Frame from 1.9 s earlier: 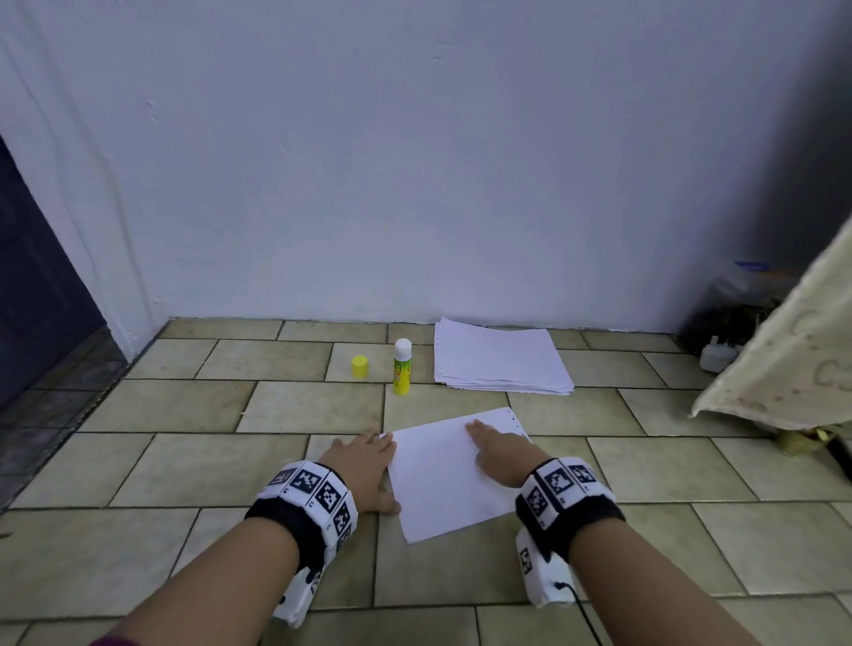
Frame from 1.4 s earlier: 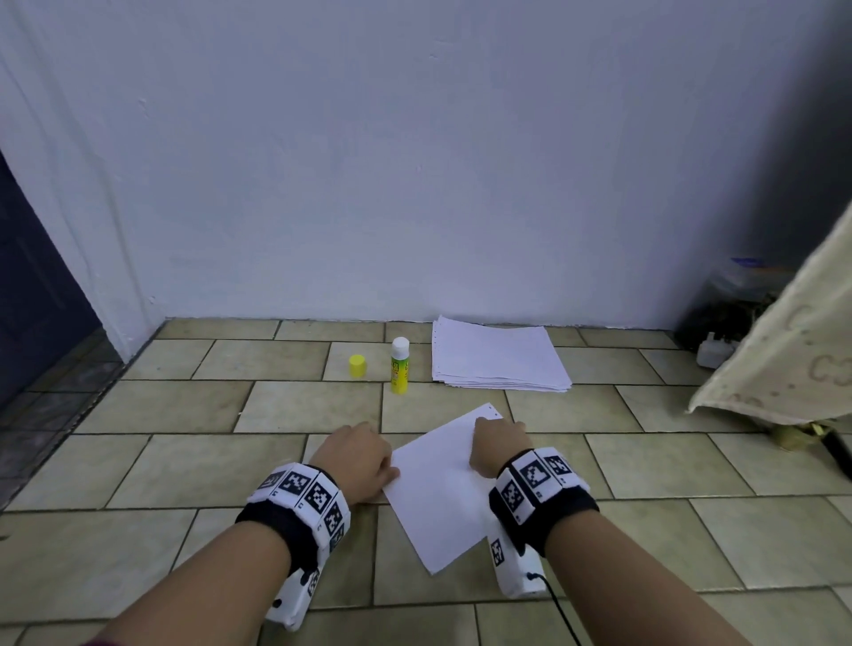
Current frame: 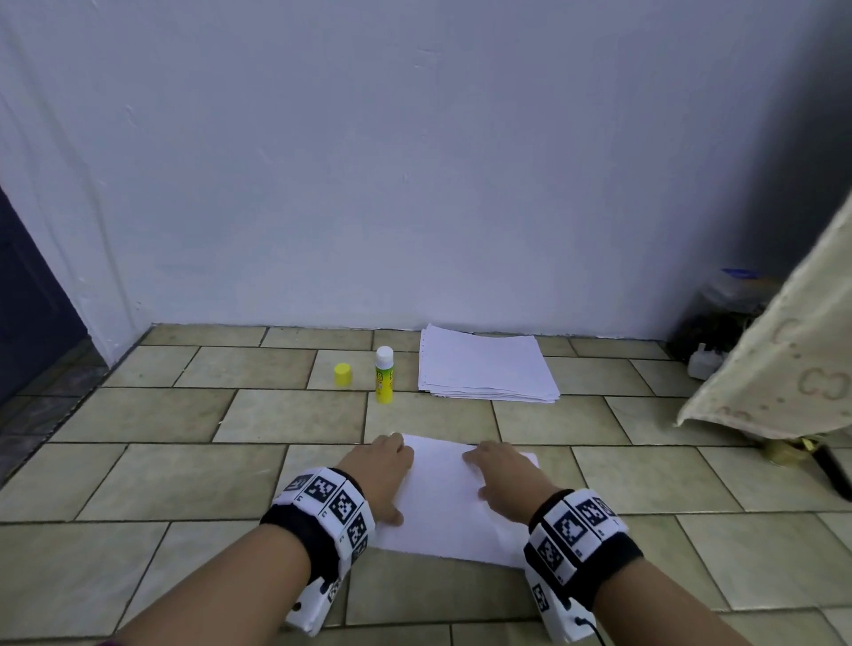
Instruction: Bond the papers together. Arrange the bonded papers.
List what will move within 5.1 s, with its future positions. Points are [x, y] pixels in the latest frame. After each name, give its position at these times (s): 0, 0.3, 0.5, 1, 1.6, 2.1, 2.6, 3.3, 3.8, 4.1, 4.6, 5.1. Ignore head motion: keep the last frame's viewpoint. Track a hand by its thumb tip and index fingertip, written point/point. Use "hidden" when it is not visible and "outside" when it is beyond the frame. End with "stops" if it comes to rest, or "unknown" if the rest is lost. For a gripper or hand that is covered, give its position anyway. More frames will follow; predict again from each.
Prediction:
white paper sheet: [447, 499] [458, 495] [458, 495] [458, 495] [472, 465] [507, 360] [490, 366] hidden hidden hidden hidden hidden
stack of white papers: [485, 365] [485, 365] [485, 365] [485, 365] [485, 365] [485, 365] [485, 365] [481, 363] [482, 361] [481, 363] [501, 426] [458, 470]
left hand: [405, 511]/[407, 456] [400, 525]/[401, 441] [398, 521]/[395, 438] [384, 549]/[382, 433] [382, 543]/[379, 432] [381, 545]/[381, 431] [380, 551]/[379, 435] [380, 548]/[382, 435] [380, 548]/[382, 434] [380, 549]/[381, 434] [378, 546]/[401, 439] [390, 528]/[401, 474]
right hand: [477, 481]/[466, 447] [477, 528]/[482, 446] [503, 531]/[507, 436] [503, 523]/[511, 421] [526, 473]/[516, 460] [558, 370]/[543, 364] [522, 386]/[520, 374] [524, 388]/[522, 370] [521, 390]/[514, 367] [519, 391]/[512, 367] [547, 456]/[531, 420] [512, 496]/[496, 450]

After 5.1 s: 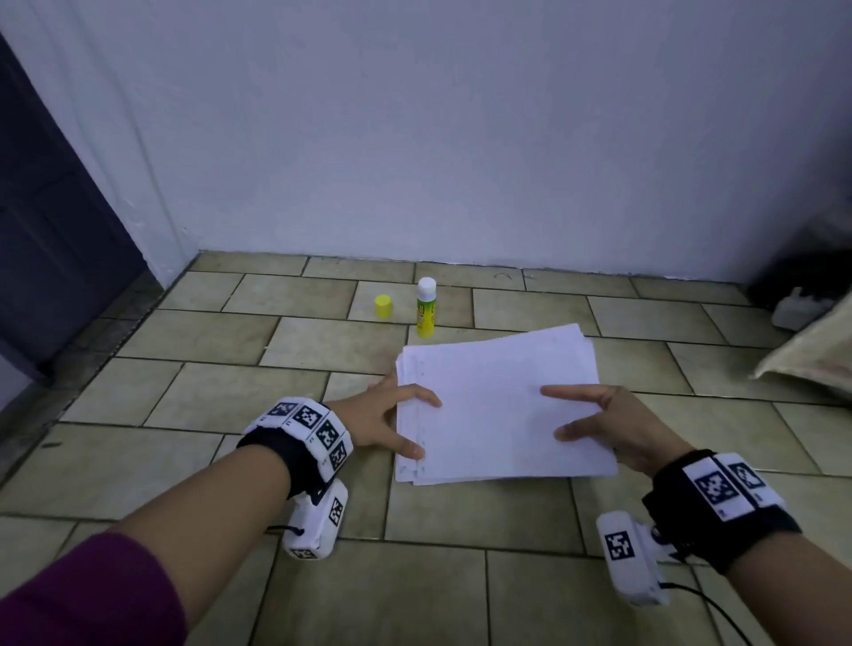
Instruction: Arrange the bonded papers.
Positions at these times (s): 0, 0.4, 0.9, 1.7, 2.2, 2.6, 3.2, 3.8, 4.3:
stack of white papers: [502, 408] [471, 348] [464, 368] [465, 375] [460, 375] [460, 373] [460, 374] [460, 379] [465, 373]
left hand: [427, 457]/[440, 407] [382, 372]/[402, 372] [425, 399]/[427, 373] [400, 400]/[414, 391] [381, 383]/[399, 395] [391, 398]/[406, 392] [387, 397]/[406, 401] [385, 400]/[402, 412] [388, 404]/[407, 413]
right hand: [556, 437]/[541, 390] [526, 389]/[522, 371] [510, 418]/[500, 408] [522, 422]/[507, 411] [525, 407]/[509, 406] [522, 407]/[515, 403] [518, 375]/[510, 339] [544, 364]/[530, 326] [517, 420]/[504, 405]

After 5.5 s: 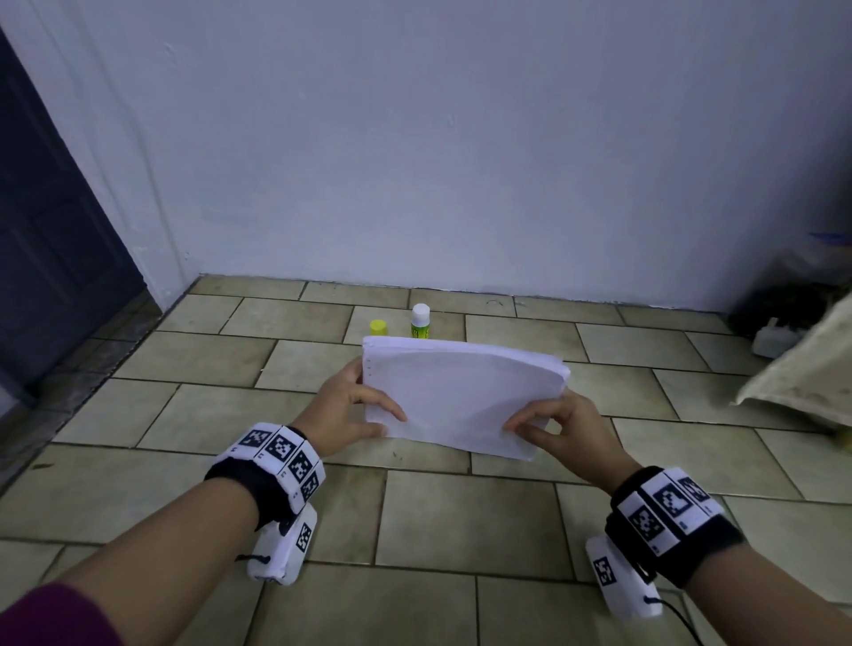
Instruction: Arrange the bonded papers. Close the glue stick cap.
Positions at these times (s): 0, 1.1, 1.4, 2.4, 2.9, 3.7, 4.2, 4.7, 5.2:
stack of white papers: [463, 396] [461, 451] [461, 452] [453, 437] stops
yellow glue stick: [421, 325] [421, 325] [421, 325] [421, 325] [421, 325] [446, 316] [463, 295] [462, 292] [466, 288]
left hand: [388, 431]/[409, 415] [398, 471]/[415, 426] [402, 469]/[416, 421] [404, 468]/[403, 409] [423, 362]/[410, 309] [450, 309]/[438, 261] [458, 290]/[453, 248] [457, 282]/[452, 243] [458, 281]/[452, 243]
right hand: [518, 431]/[508, 431] [519, 456]/[500, 441] [510, 462]/[498, 443] [432, 491]/[462, 401] [441, 478]/[465, 405] [439, 450]/[456, 439] [492, 316]/[453, 348] [488, 321]/[484, 330] [471, 333]/[492, 331]

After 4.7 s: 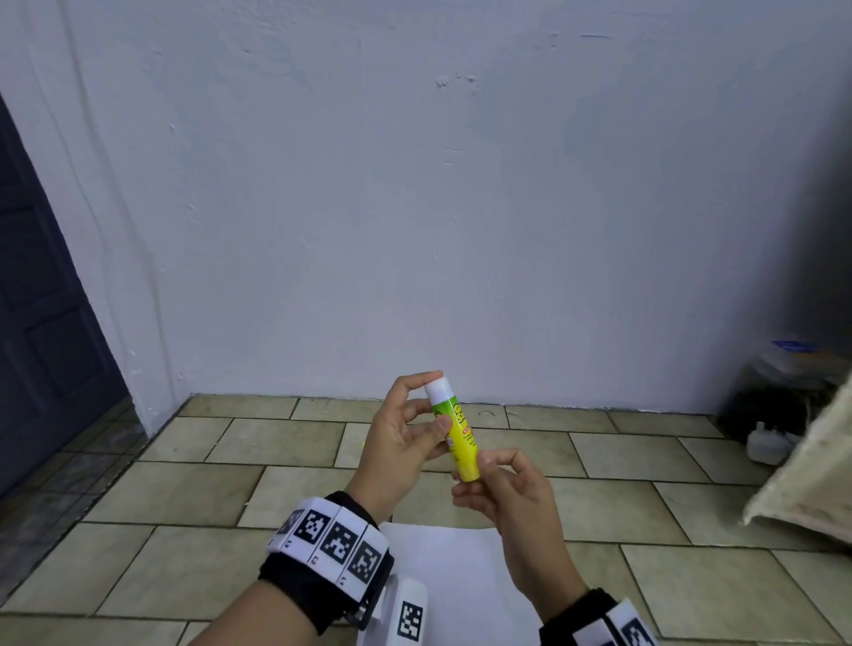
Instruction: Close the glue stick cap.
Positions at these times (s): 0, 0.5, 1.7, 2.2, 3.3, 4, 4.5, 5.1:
yellow glue stick: [454, 429] [457, 425] [439, 364] [426, 369] [445, 397] [443, 396] [449, 399] [454, 363]
yellow glue cap: [368, 448] [368, 448] hidden [386, 463] [485, 386] [484, 385] [491, 390] [487, 355]
left hand: [449, 418]/[442, 381] [449, 416]/[442, 380] [449, 361]/[448, 343] [438, 372]/[436, 350] [459, 412]/[457, 385] [457, 412]/[456, 385] [460, 415]/[468, 384] [470, 373]/[472, 346]
right hand: [481, 455]/[478, 465] [465, 470]/[486, 466] [406, 476]/[384, 441] [392, 454]/[391, 444] [486, 384]/[490, 391] [491, 370]/[489, 354] [492, 397]/[489, 384] [487, 336]/[482, 360]

